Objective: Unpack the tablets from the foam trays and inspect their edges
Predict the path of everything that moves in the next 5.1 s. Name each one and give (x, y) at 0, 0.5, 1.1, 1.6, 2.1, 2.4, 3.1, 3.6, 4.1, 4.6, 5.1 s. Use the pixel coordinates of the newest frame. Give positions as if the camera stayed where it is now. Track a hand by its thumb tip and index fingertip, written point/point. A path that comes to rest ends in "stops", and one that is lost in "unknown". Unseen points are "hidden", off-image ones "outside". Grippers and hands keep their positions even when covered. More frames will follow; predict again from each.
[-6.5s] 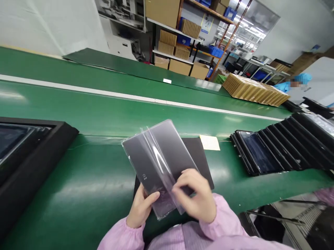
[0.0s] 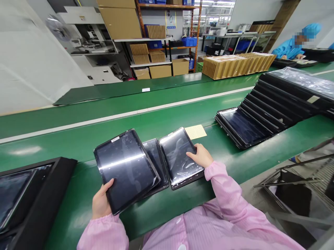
gray tablet with black screen: hidden hidden (147, 168) (155, 168) hidden hidden hidden hidden hidden hidden hidden
gray tablet with black screen: (181, 157) (181, 157) (176, 158) (179, 165) (193, 152) (224, 127) (242, 122) (242, 119) (245, 118) stops
gray tablet with black screen: (157, 161) (157, 161) (157, 161) (157, 161) (157, 161) (157, 161) (157, 161) (157, 161) (157, 161) (148, 170) (158, 170)
clear protective film with white label: hidden hidden hidden hidden hidden hidden hidden hidden hidden (147, 169) (157, 169)
right hand: (186, 153)/(190, 150) (185, 148)/(186, 150) (184, 151)/(185, 147) (188, 157)/(189, 150) (217, 150)/(210, 144) (241, 139)/(238, 139) (260, 129)/(257, 141) (258, 132)/(267, 133) (263, 136)/(280, 135) (184, 170)/(181, 159) (175, 179)/(174, 170)

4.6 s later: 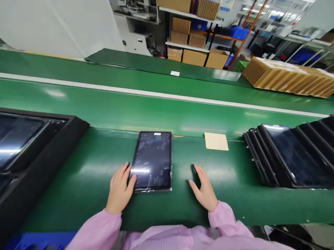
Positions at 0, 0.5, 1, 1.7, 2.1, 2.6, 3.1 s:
gray tablet with black screen: (152, 161) (159, 166) (158, 172) (158, 173) (162, 176) (157, 172) (162, 175)
clear protective film with white label: (152, 160) (162, 166) (159, 172) (159, 174) (87, 227) (157, 173) (162, 174)
left hand: (131, 174)/(131, 164) (142, 194)/(145, 173) (139, 202)/(141, 205) (136, 201)/(137, 183) (138, 202)/(139, 184) (139, 200)/(139, 173) (146, 184)/(144, 171)
right hand: (191, 179)/(190, 165) (178, 186)/(180, 174) (181, 184)/(179, 177) (168, 178)/(175, 160) outside (174, 187)/(168, 172) (174, 176)/(176, 165)

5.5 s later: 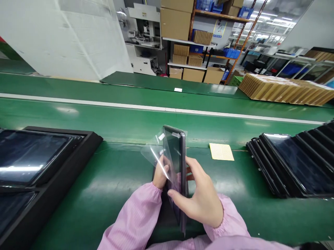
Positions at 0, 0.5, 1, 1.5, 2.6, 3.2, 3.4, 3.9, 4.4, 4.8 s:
gray tablet with black screen: (176, 174) (170, 174) (170, 173) (176, 187) (171, 173) (161, 177) (161, 181) (158, 180) (159, 178) (166, 195)
right hand: (172, 188)/(175, 158) (170, 201)/(170, 175) (167, 211)/(165, 175) (179, 202)/(184, 197) (178, 213)/(177, 201) (161, 242)/(170, 203) (159, 226)/(170, 205) (158, 213)/(171, 214) (164, 205)/(169, 207) (163, 179)/(166, 157)

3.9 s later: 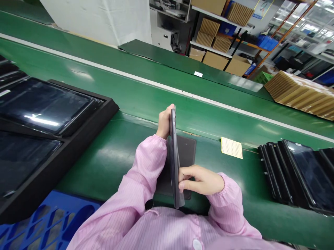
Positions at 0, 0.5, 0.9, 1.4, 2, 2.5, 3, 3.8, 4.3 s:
gray tablet with black screen: (174, 158) (174, 157) (185, 173) (188, 180) (190, 182) (192, 184) (195, 156) (193, 157) (197, 164)
left hand: (173, 100)/(169, 119) (173, 101)/(171, 118) (189, 107)/(184, 128) (194, 112)/(186, 131) (197, 117)/(189, 133) (197, 119)/(191, 135) (189, 110)/(186, 111) (187, 116)/(185, 127) (191, 121)/(189, 131)
right hand: (175, 186)/(183, 190) (178, 180)/(183, 184) (185, 158)/(190, 138) (188, 163)/(191, 128) (193, 157)/(198, 135) (195, 156)/(200, 137) (205, 152)/(221, 132) (199, 175)/(197, 144) (206, 179)/(201, 146)

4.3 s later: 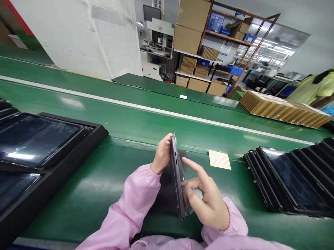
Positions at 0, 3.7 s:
gray tablet with black screen: (177, 177) (186, 177)
left hand: (168, 139)/(172, 148) (166, 193)/(174, 179)
right hand: (187, 192)/(178, 160) (196, 177)/(190, 165)

